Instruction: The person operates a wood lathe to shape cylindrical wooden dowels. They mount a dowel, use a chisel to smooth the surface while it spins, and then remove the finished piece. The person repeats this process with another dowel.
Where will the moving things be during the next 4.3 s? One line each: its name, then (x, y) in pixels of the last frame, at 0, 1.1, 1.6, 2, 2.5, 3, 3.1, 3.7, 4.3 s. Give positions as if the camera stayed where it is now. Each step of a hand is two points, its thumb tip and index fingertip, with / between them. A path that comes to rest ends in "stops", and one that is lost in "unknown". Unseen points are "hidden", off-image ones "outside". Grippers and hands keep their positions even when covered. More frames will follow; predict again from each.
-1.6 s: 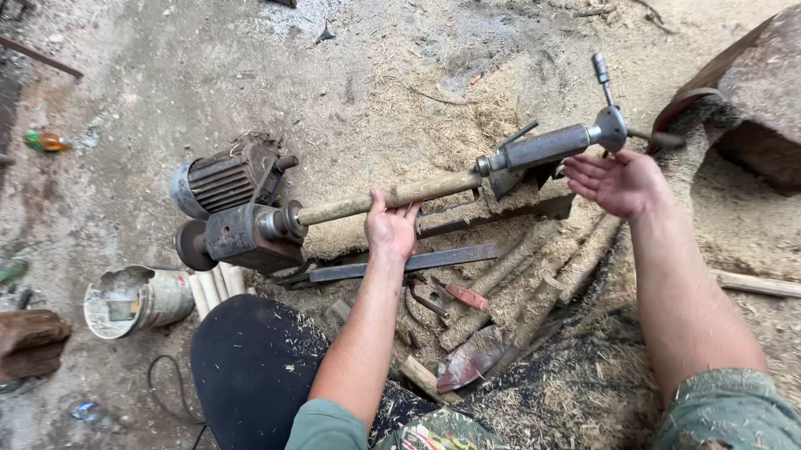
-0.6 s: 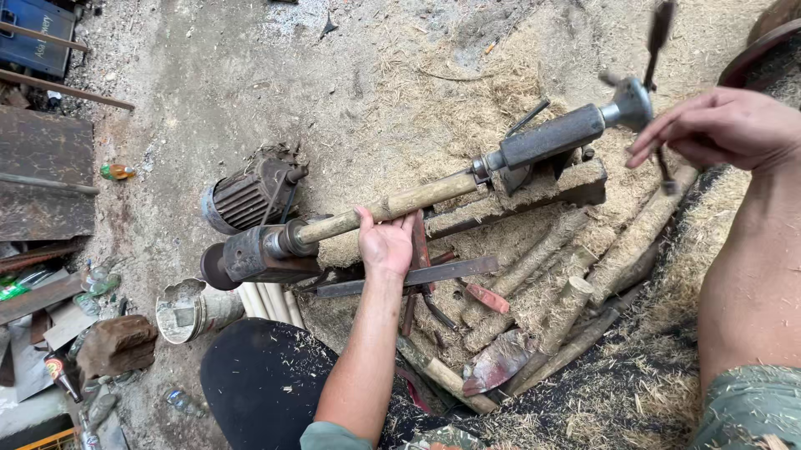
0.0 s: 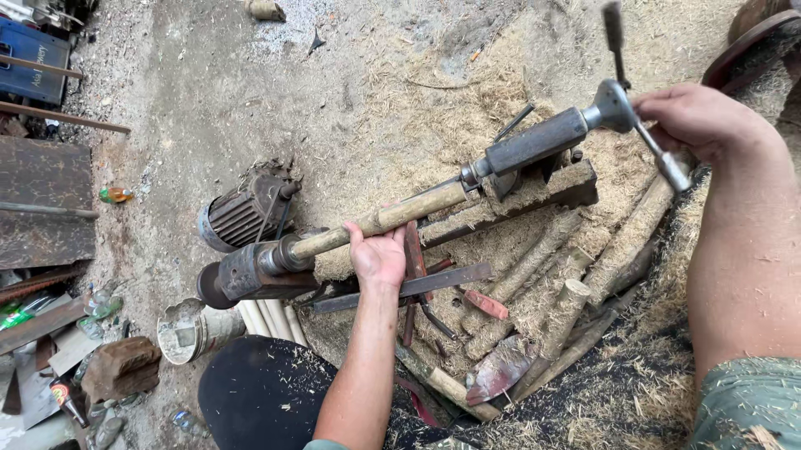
three-spoke tailstock handwheel: (613, 106) (630, 98) (617, 103) (606, 110) (603, 107) (612, 109) (610, 109) (615, 118) (615, 115)
right hand: (642, 109)/(626, 119) (663, 81)/(630, 90) (647, 82)/(619, 77) (637, 134)/(616, 155) (692, 66)/(653, 28) (638, 83)/(612, 79) (657, 72)/(604, 79) (656, 88)/(632, 98) (644, 64)/(628, 58)

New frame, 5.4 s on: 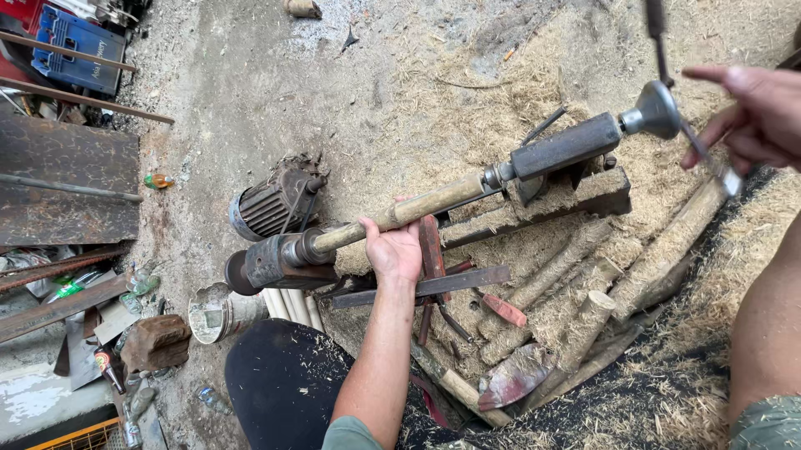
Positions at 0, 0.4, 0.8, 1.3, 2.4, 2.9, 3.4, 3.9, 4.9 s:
wooden dowel: (398, 214) (400, 211) (401, 216) (402, 218) (417, 226) stops
three-spoke tailstock handwheel: (657, 110) (661, 107) (661, 114) (660, 118) (703, 91) (688, 119) (708, 107) (710, 101) (709, 136)
T-shaped metal tool rest: (422, 286) (422, 286) (422, 286) (422, 286) (432, 292) (443, 291) (441, 295) (455, 289) (452, 310)
left hand: (358, 223)/(390, 204) (360, 219)/(393, 201) (362, 224)/(391, 207) (364, 228)/(393, 209) (489, 305)/(475, 260) (489, 284)/(483, 261) (492, 287)/(483, 261) (499, 286)/(493, 261) (504, 303)/(498, 279)
right hand: (720, 65)/(674, 60) (734, 62)/(687, 53) (734, 77)/(691, 71) (743, 44)/(709, 0) (744, 109)/(712, 147) (732, 11)/outside (721, 132)/(692, 161) outside outside

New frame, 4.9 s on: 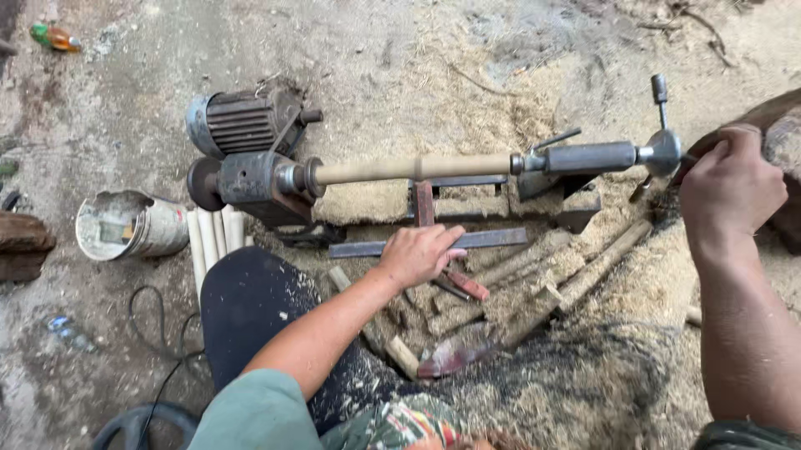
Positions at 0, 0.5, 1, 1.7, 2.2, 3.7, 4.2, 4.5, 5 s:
three-spoke tailstock handwheel: (663, 153) (667, 157) (676, 135) (671, 138) (676, 152) stops
T-shaped metal tool rest: (428, 243) (428, 239) (430, 235) (432, 246) (429, 241) (428, 248) (427, 232) (431, 242) (446, 233)
bent black locking lever: (451, 289) (451, 289) (451, 289) (451, 289) (451, 289) (451, 289) (451, 289) (451, 289) (430, 281)
left hand: (461, 254)/(461, 232) (455, 248)/(458, 222) (460, 245)/(462, 223) (464, 256)/(464, 233) (456, 251)/(459, 227) (455, 261)/(458, 238) (455, 245)/(460, 221) (466, 253)/(470, 223) (434, 259)/(416, 254)
right hand: (727, 146)/(722, 152) (629, 73)/(632, 80) (668, 127)/(657, 162) (696, 50)/(720, 62) (603, 120)/(610, 136) (596, 113)/(625, 121) (688, 146)/(678, 162) (490, 279)/(493, 281) (439, 282)/(459, 278)

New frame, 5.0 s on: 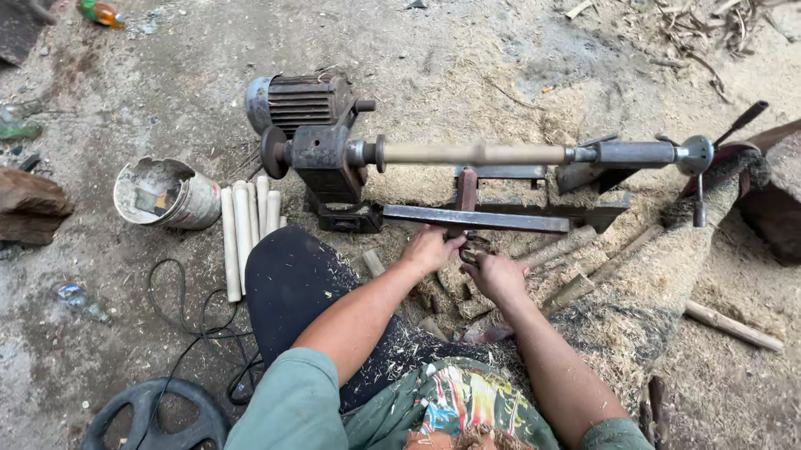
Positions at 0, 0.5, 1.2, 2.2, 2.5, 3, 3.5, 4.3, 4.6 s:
T-shaped metal tool rest: (476, 220) (478, 186) stops
bent black locking lever: (472, 254) (475, 232) (470, 226) (465, 231) (463, 236) (469, 236) stops
red-handled chisel: (514, 243) (514, 243) (514, 243) (514, 243) (514, 243) (510, 225) (426, 228) (429, 231) (448, 267)
round gray sharpening disc: hidden (458, 270) (458, 270) (458, 270) (458, 270) (458, 270) (439, 278) (435, 254) (421, 234)
left hand: (466, 240)/(444, 238) (469, 209)/(449, 221) (462, 209)/(445, 222) (461, 207)/(443, 219) (458, 213)/(434, 230) (458, 237)/(435, 218) (436, 239)/(417, 242) (431, 272)/(413, 267) (415, 232)/(412, 232)
right hand: (464, 266)/(481, 265) (469, 239)/(487, 238) (462, 237)/(476, 234) (461, 238)/(465, 236) (458, 238)/(466, 254) (476, 270)/(480, 235) (440, 296)/(438, 281) (445, 259)/(443, 248) (425, 258)/(436, 240)

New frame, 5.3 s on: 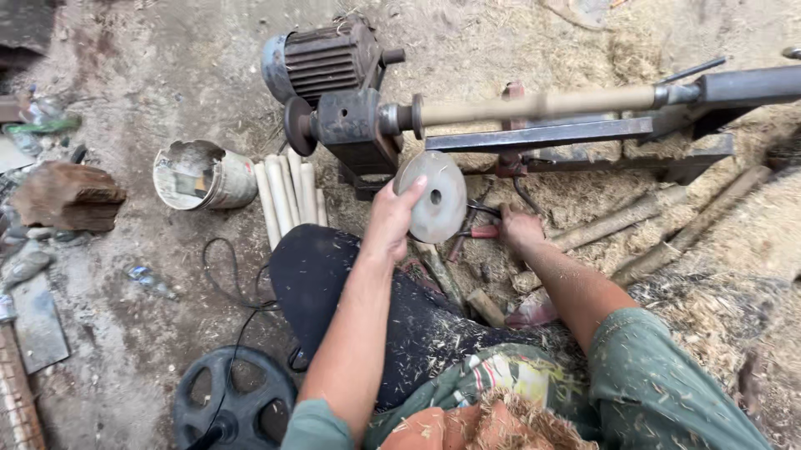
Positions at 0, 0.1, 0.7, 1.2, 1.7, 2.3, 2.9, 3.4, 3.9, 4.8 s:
round gray sharpening disc: (433, 198) (440, 186) (510, 181) (466, 202) (471, 199) (477, 202) (479, 198) (477, 197) (476, 204) (473, 204)
dark steel chisel: (484, 209) (488, 205) (554, 209) (501, 219) (507, 213) (504, 222) (485, 233) (492, 225) (496, 221) (485, 232)
left hand: (422, 181)/(426, 172) (423, 169)/(425, 158) (486, 166)/(490, 154) (440, 190)/(446, 175) (448, 186)/(448, 179) (453, 188)/(454, 179) (457, 182)/(460, 171) (455, 183)/(457, 173) (458, 187)/(462, 184) (455, 192)/(458, 187)
right hand: (498, 223)/(506, 212) (493, 221)/(500, 207) (560, 224)/(553, 233) (503, 228)/(504, 209) (511, 224)/(512, 210) (504, 236)/(496, 228) (491, 249)/(491, 231) (497, 239)/(491, 229) (501, 232)/(493, 225) (497, 247)/(485, 237)

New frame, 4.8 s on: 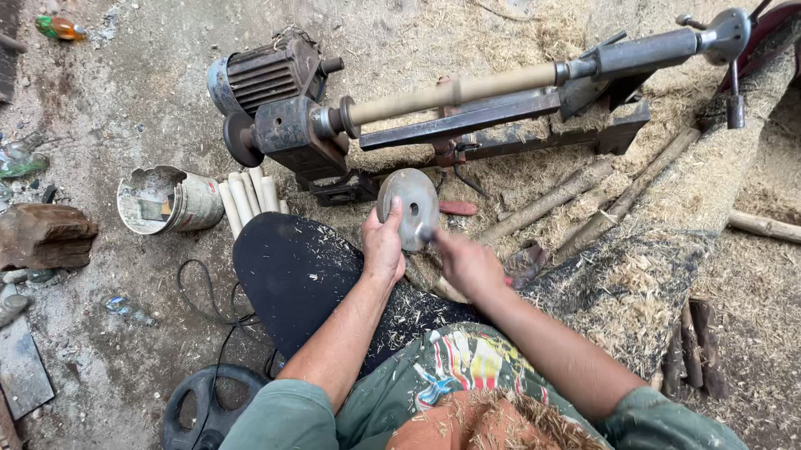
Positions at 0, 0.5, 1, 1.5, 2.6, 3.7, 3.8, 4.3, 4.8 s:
round gray sharpening disc: (411, 209) (408, 210) (417, 219) (414, 221) (411, 220) (410, 214) (415, 224) (418, 233) (416, 234)
dark steel chisel: (432, 235) (470, 254) (445, 215) (444, 224) (436, 243) (427, 243) (441, 218) (440, 228) (440, 231)
left hand: (394, 200)/(399, 196) (389, 201)/(397, 197) (399, 207)/(404, 201) (399, 210)/(402, 208) (400, 208)/(402, 203) (398, 202)/(402, 199) (405, 210)/(404, 206) (410, 219)/(413, 218) (408, 223)/(408, 218)
right hand: (445, 247)/(434, 240) (457, 218)/(457, 229) (445, 219)/(444, 210) (445, 229)/(450, 229) (433, 244)/(441, 253) (428, 249)/(436, 243) (438, 219)/(447, 220) (441, 230)/(448, 234) (439, 233)/(445, 237)

